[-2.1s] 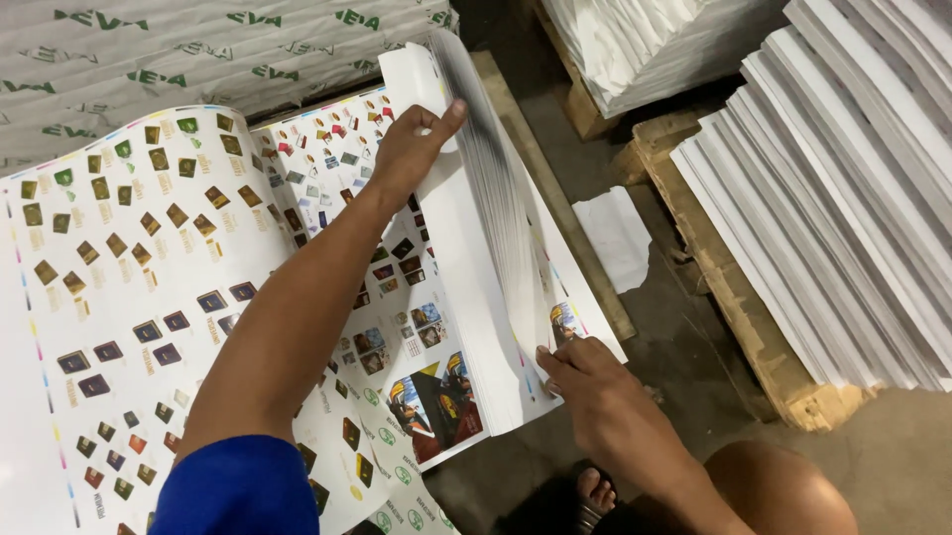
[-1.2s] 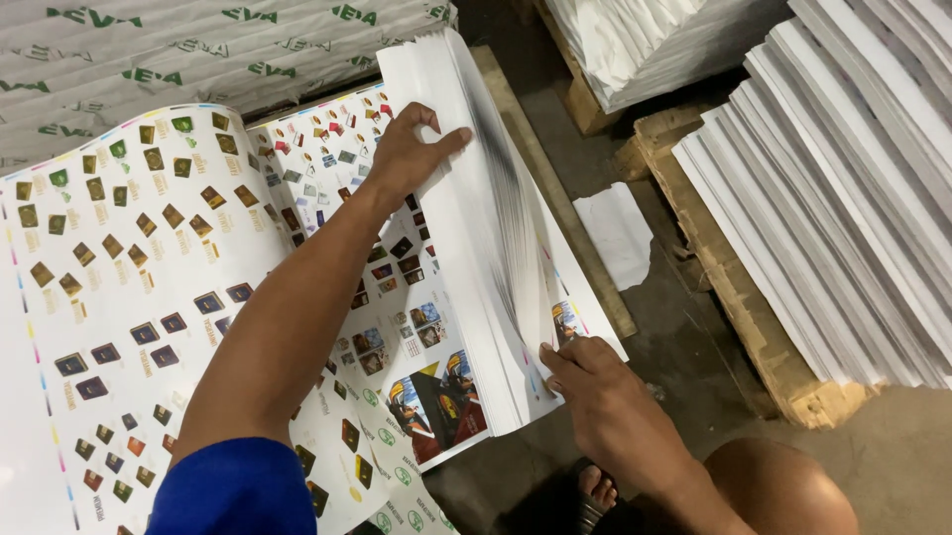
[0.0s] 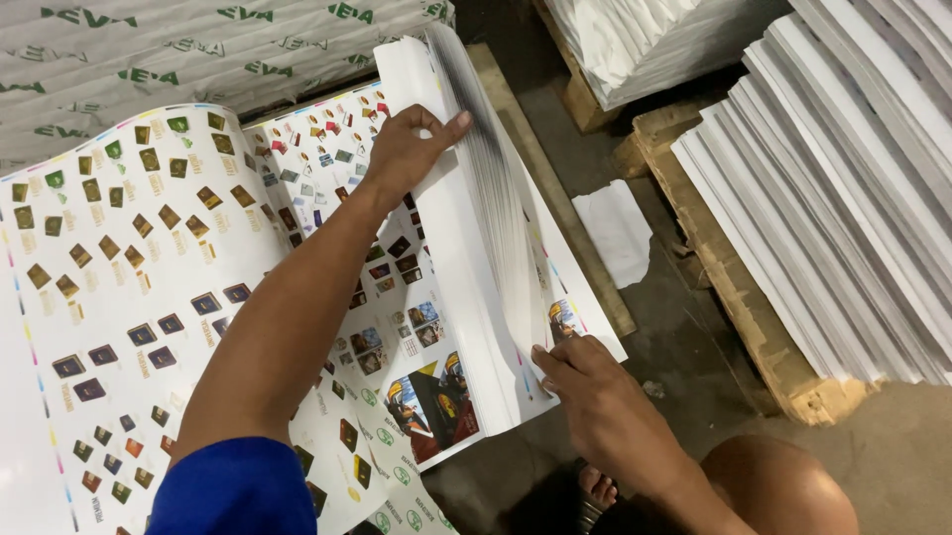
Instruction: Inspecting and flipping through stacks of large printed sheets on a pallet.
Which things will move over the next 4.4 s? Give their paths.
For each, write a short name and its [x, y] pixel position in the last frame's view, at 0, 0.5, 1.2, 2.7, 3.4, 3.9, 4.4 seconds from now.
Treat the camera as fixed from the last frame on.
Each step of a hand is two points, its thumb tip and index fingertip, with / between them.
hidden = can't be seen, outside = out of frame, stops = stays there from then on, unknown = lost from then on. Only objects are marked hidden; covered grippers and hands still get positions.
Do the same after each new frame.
bunch of large printed sheets: [476, 245] [479, 246] [476, 243] [475, 247] [474, 245] [455, 242] [473, 238]
left hand: [468, 122]/[438, 152] [459, 143]/[435, 147] [443, 94]/[447, 147] [459, 145]/[431, 127] [454, 136]/[450, 143] [422, 140]/[430, 119] [434, 139]/[443, 112]
right hand: [560, 386]/[532, 357] [554, 388]/[532, 356] [559, 384]/[535, 355] [546, 379]/[553, 346] [603, 346]/[616, 342] [618, 326]/[634, 360] [598, 330]/[610, 338]

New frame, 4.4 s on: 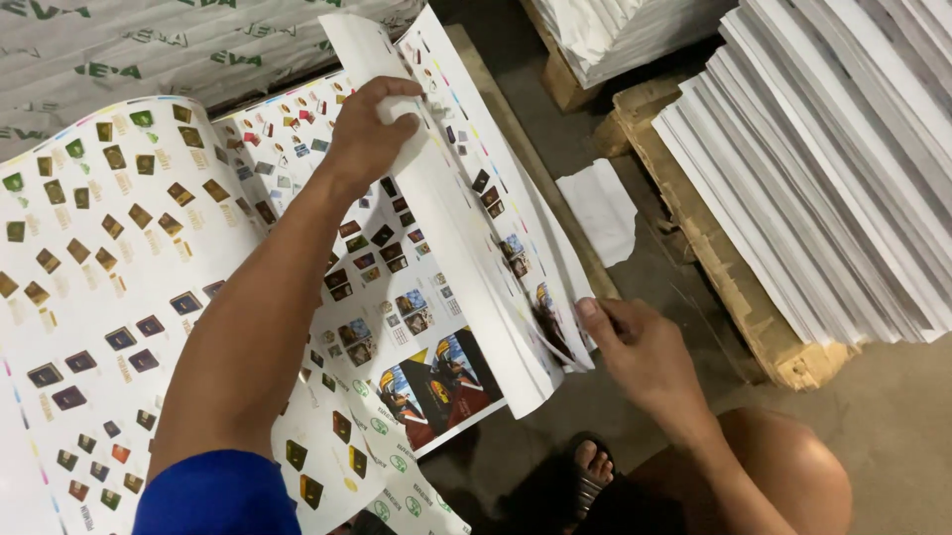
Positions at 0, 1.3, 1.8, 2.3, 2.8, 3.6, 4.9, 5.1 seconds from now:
bunch of large printed sheets: [454, 226] [421, 239] [454, 227] [455, 226] [459, 225] [460, 225] [453, 225] [452, 227]
left hand: [410, 125]/[418, 97] [383, 127]/[388, 92] [408, 120]/[431, 116] [419, 80]/[408, 132] [453, 110]/[410, 130] [447, 120]/[411, 119] [438, 97]/[419, 132] [441, 104]/[416, 134]
right hand: [582, 313]/[595, 320] [595, 322]/[612, 319] [554, 343]/[558, 308] [546, 373]/[523, 345] [541, 378]/[522, 343] [544, 374]/[524, 339] stops

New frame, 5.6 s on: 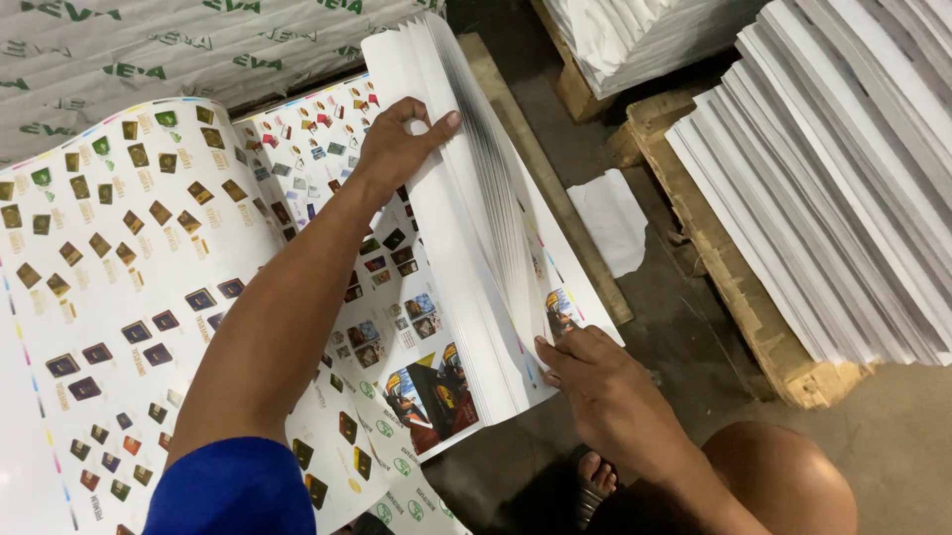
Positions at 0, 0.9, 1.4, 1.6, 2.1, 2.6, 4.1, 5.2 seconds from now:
left hand: [456, 120]/[427, 134] [446, 140]/[408, 82] [424, 90]/[440, 142] [446, 101]/[435, 143] [466, 119]/[432, 148] [465, 126]/[429, 147] [456, 108]/[431, 149] [464, 135]/[435, 150]
right hand: [562, 380]/[536, 356] [548, 367]/[566, 330] [566, 375]/[535, 351] [558, 379]/[533, 358] [552, 379]/[533, 358] [554, 380]/[535, 357] [549, 380]/[529, 358] [559, 383]/[534, 362]

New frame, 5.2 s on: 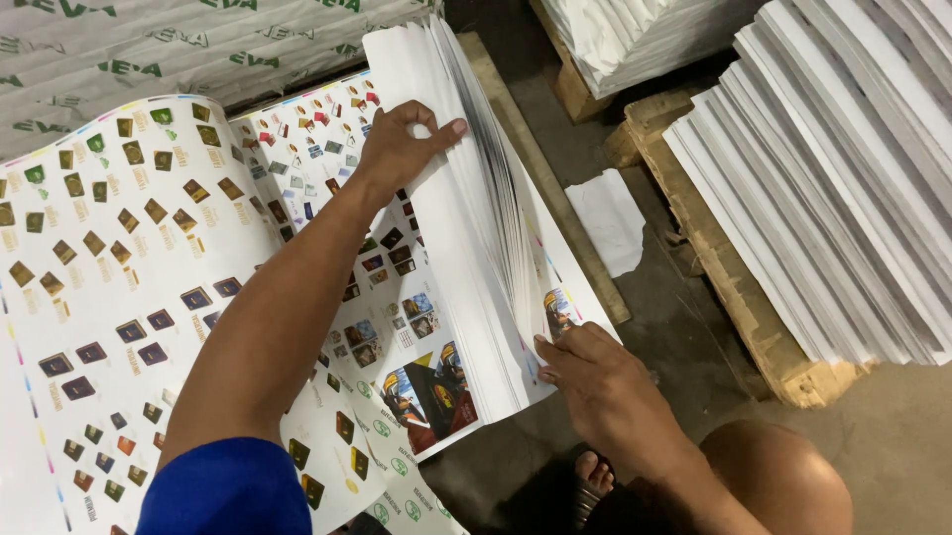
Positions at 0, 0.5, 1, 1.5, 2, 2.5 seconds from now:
bunch of large printed sheets: [467, 233] [378, 277] [302, 314] [161, 340] [216, 321] [146, 318]
right hand: [557, 377]/[533, 356] [557, 345]/[558, 332] [582, 343]/[597, 341] [595, 340]/[612, 321] [600, 337]/[622, 320] [598, 329]/[624, 318]

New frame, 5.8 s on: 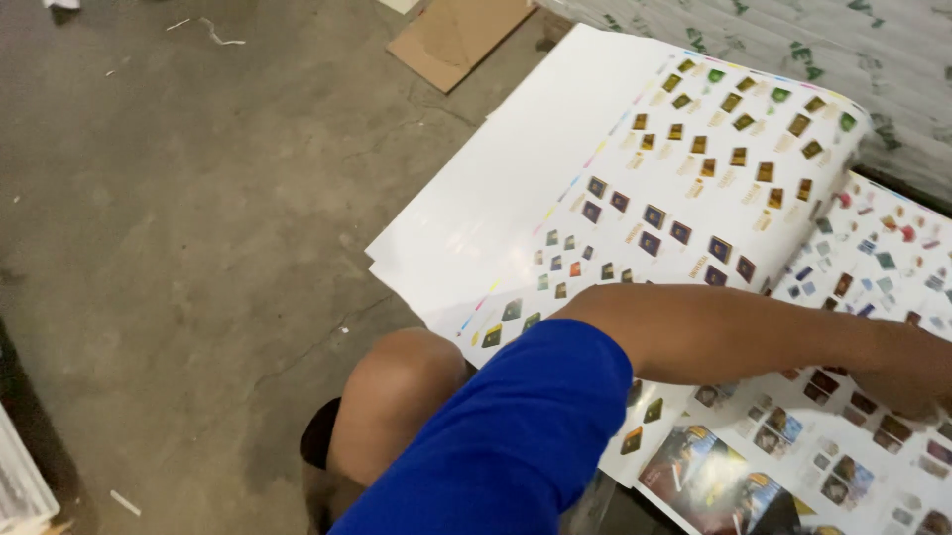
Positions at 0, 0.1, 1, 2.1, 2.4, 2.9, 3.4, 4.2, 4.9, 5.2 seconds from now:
bunch of large printed sheets: [833, 401] [836, 401] [862, 400] [931, 425] [923, 424] [890, 400] [932, 426] [921, 424] stops
left hand: [926, 409]/[915, 404] [943, 401]/[933, 401] outside/[943, 345] outside outside outside outside outside outside outside

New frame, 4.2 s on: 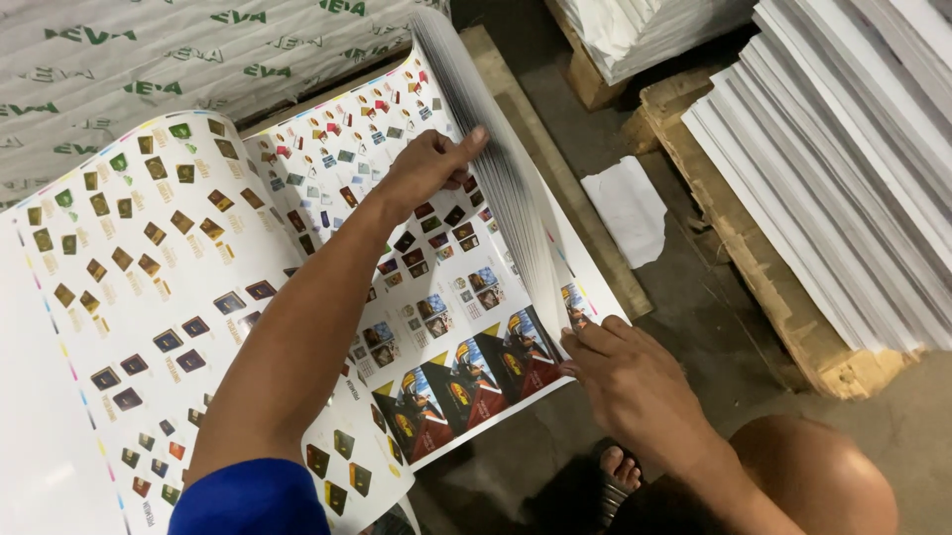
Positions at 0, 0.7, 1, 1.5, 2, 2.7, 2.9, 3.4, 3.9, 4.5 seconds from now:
bunch of large printed sheets: [473, 245] [473, 239] [474, 238] [481, 236] stops
left hand: [480, 136]/[462, 165] [481, 139]/[461, 165] [482, 141]/[460, 165] [468, 152]/[447, 136] [448, 131]/[460, 128] [463, 121]/[447, 135] [463, 123]/[447, 135] [464, 124]/[448, 132] [453, 139]/[422, 111] [451, 106]/[445, 127]
right hand: [568, 372]/[567, 360] [572, 371]/[568, 347] [572, 371]/[569, 357] [574, 364]/[571, 338] [569, 357]/[563, 332] [554, 373]/[549, 342] [555, 372]/[549, 343] [558, 371]/[548, 341] [555, 367]/[563, 331] [551, 371]/[541, 343]

